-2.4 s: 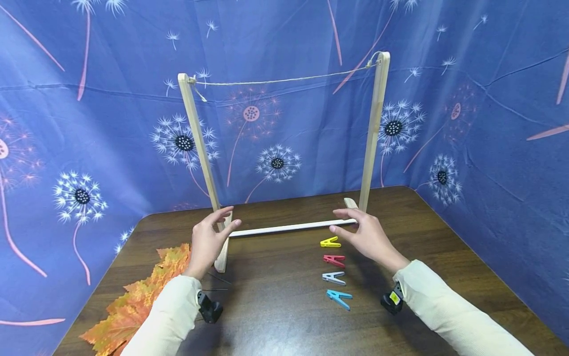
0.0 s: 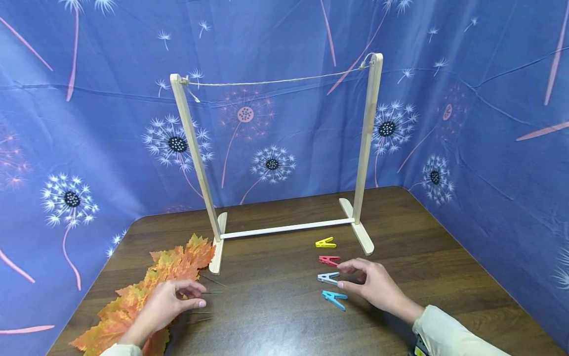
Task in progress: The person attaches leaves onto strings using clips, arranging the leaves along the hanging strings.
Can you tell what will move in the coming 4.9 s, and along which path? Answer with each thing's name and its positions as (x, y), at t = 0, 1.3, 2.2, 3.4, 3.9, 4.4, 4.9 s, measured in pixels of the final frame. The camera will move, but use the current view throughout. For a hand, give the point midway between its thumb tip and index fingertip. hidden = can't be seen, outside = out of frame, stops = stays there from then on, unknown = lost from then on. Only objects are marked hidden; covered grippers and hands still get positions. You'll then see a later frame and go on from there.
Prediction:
light blue clothespin: (333, 298) (333, 297) (332, 295) (326, 271) (322, 249) (317, 228) (316, 212)
orange maple leaf: (117, 322) (124, 323) (125, 318) (155, 303) (172, 292) (187, 271) (201, 251)
left hand: (209, 302) (204, 329) (202, 320) (208, 276) (217, 250) (222, 221) (226, 200)
right hand: (344, 278) (342, 307) (342, 304) (334, 275) (332, 254) (327, 231) (326, 214)

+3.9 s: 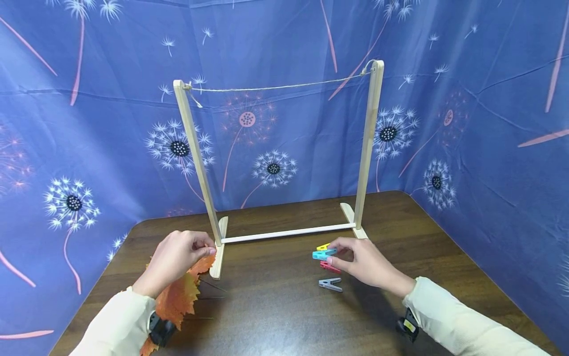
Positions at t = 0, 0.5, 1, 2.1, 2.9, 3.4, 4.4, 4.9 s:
light blue clothespin: (324, 254) (319, 232) (318, 217) (307, 170) (286, 139) (269, 109) (241, 87) (235, 90)
orange maple leaf: (176, 299) (193, 277) (208, 259) (233, 219) (241, 198) (244, 178) (241, 158) (240, 155)
left hand: (218, 254) (224, 225) (228, 205) (236, 163) (242, 139) (242, 113) (233, 98) (234, 98)
right hand: (333, 259) (328, 236) (327, 219) (316, 169) (296, 136) (279, 105) (252, 78) (245, 81)

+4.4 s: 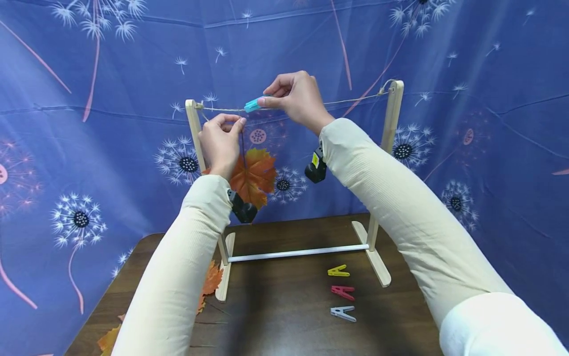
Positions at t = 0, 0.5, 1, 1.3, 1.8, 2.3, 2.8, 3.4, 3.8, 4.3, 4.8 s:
light blue clothespin: (254, 105) (247, 108) (247, 111) (248, 113) (249, 115) (253, 120) stops
orange maple leaf: (252, 177) (251, 173) (250, 173) (251, 173) (252, 178) (247, 182) (245, 188) stops
left hand: (245, 115) (246, 115) (247, 115) (247, 117) (249, 123) (247, 129) (250, 129) (255, 150) (249, 171) (240, 192) (234, 220)
right hand: (266, 95) (258, 99) (258, 102) (258, 103) (259, 104) (271, 108) (282, 118) (295, 139) (307, 154) (323, 173) (337, 198)

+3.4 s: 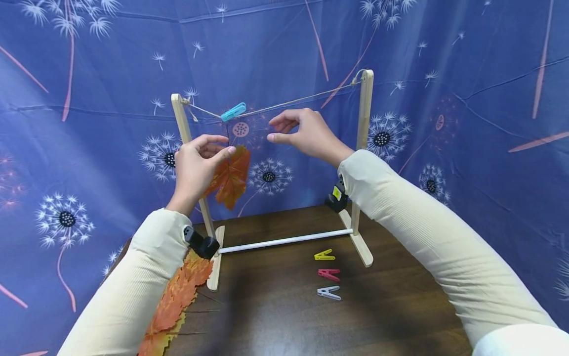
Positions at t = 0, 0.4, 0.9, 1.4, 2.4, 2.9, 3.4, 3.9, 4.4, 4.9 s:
orange maple leaf: (163, 326) (163, 326) (163, 326) (163, 326) (163, 326) (163, 326) (163, 326) (163, 326) (163, 326) (119, 347)
left hand: (235, 142) (230, 163) (223, 184) (219, 210) (208, 257) (204, 278) (206, 299) (205, 316) (203, 336) (203, 337)
right hand: (273, 130) (285, 144) (301, 162) (316, 185) (334, 227) (340, 243) (342, 265) (340, 281) (340, 294) (340, 299)

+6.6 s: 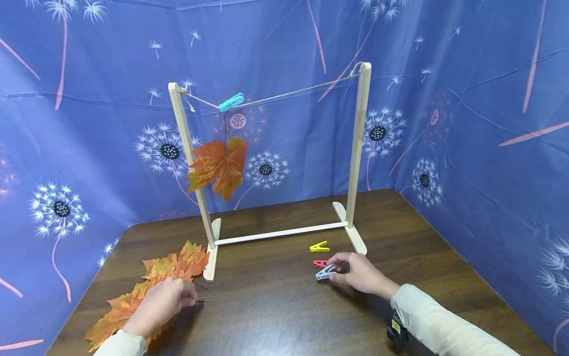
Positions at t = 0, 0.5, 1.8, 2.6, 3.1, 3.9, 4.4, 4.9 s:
gray clothespin: (325, 273) (323, 260) (315, 216) (313, 186) (308, 170) (299, 136) (290, 110) (279, 95)
orange maple leaf: (124, 316) (153, 312) (189, 283) (214, 251) (229, 229) (251, 200) (256, 186) (261, 175)
left hand: (198, 307) (204, 291) (220, 232) (243, 201) (254, 180) (266, 146) (268, 131) (267, 117)
right hand: (334, 276) (332, 263) (323, 216) (319, 185) (315, 169) (307, 131) (298, 106) (288, 87)

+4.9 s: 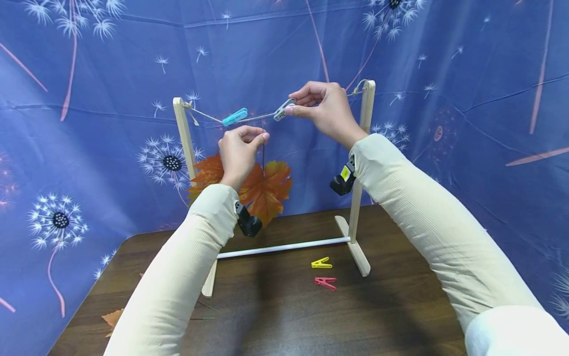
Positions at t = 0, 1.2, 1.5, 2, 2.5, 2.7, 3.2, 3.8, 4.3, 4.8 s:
gray clothespin: (283, 110) (272, 112) stops
orange maple leaf: (264, 190) (274, 178) (271, 174) (269, 177) (264, 180) stops
left hand: (271, 131) (274, 123) (272, 122) (272, 126) (272, 131) (271, 135) (262, 150) (238, 176) (227, 200) (212, 228)
right hand: (292, 102) (280, 103) (279, 102) (281, 103) (290, 101) (291, 105) (300, 121) (315, 147) (322, 167) (328, 190)

